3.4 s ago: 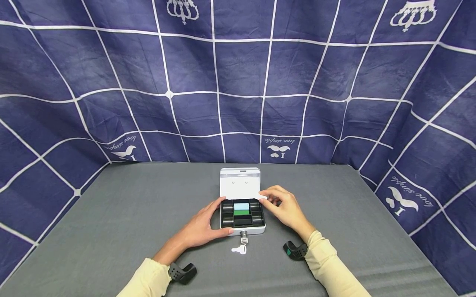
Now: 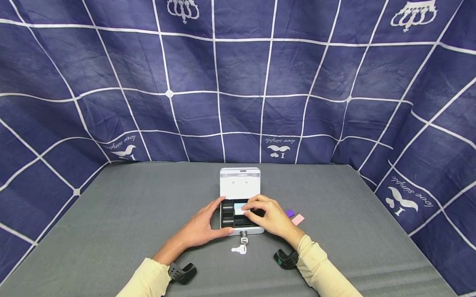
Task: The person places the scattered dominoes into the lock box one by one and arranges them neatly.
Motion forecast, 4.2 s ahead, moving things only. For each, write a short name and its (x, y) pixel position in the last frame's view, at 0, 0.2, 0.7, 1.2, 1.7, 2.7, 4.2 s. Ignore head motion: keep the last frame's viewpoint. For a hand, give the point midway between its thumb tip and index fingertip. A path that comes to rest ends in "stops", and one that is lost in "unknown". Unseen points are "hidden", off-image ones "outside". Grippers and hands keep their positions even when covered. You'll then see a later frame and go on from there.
right hand: (241, 215) (241, 214) (241, 214) (241, 216) (240, 215) (244, 212) (256, 215)

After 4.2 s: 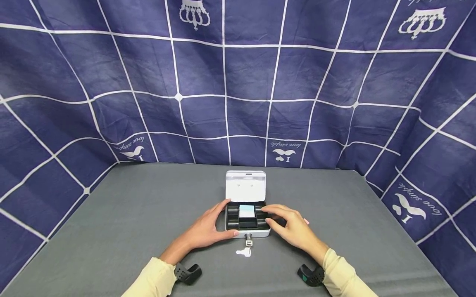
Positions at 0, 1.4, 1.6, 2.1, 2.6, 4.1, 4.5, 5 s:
right hand: (262, 218) (265, 220) (267, 219) (274, 217) (281, 217) (285, 216) stops

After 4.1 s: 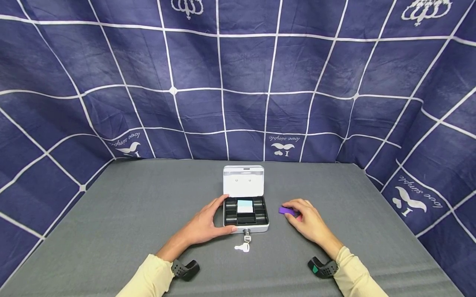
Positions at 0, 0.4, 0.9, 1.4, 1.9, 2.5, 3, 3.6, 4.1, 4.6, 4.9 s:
purple domino: (286, 211) (285, 210) (285, 210) (284, 208) (284, 206) (283, 204) (276, 200) (264, 200) (253, 205) (246, 212) (245, 214)
right hand: (284, 212) (284, 213) (285, 213) (284, 210) (283, 209) (283, 206) (275, 202) (262, 204) (251, 208) (244, 215) (243, 218)

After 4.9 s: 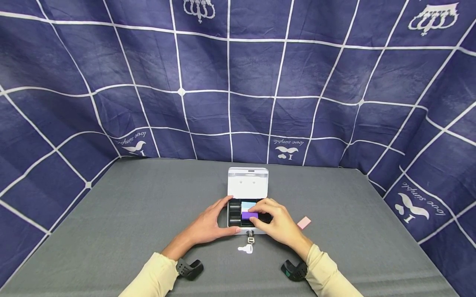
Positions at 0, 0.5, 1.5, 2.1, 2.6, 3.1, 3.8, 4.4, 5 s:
right hand: (247, 219) (247, 221) (246, 221) (246, 221) (247, 221) (249, 222) (254, 222) (267, 217) (286, 214)

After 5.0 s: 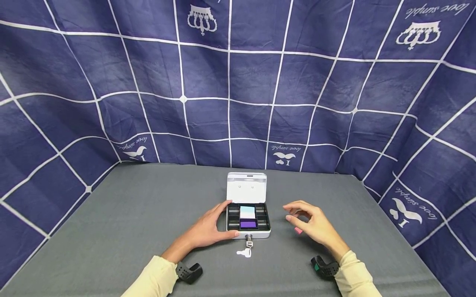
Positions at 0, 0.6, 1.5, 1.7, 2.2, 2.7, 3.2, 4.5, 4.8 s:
pink domino: (300, 229) (300, 229) (302, 228) (302, 227) (299, 225) (298, 224) (296, 219) (283, 209) (278, 209)
right hand: (284, 217) (297, 220) (301, 230) (302, 228) (301, 228) (300, 227) (297, 224) (284, 214) (279, 214)

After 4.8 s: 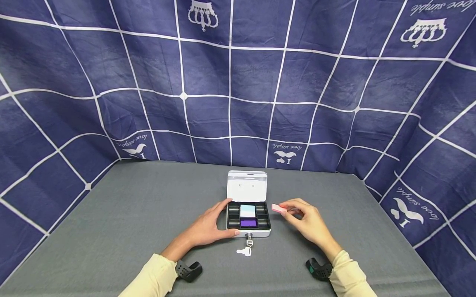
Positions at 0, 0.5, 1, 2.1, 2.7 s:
pink domino: (279, 209) (273, 210) (263, 213) (249, 220) (248, 222)
right hand: (280, 213) (273, 214) (263, 217) (249, 223) (247, 224)

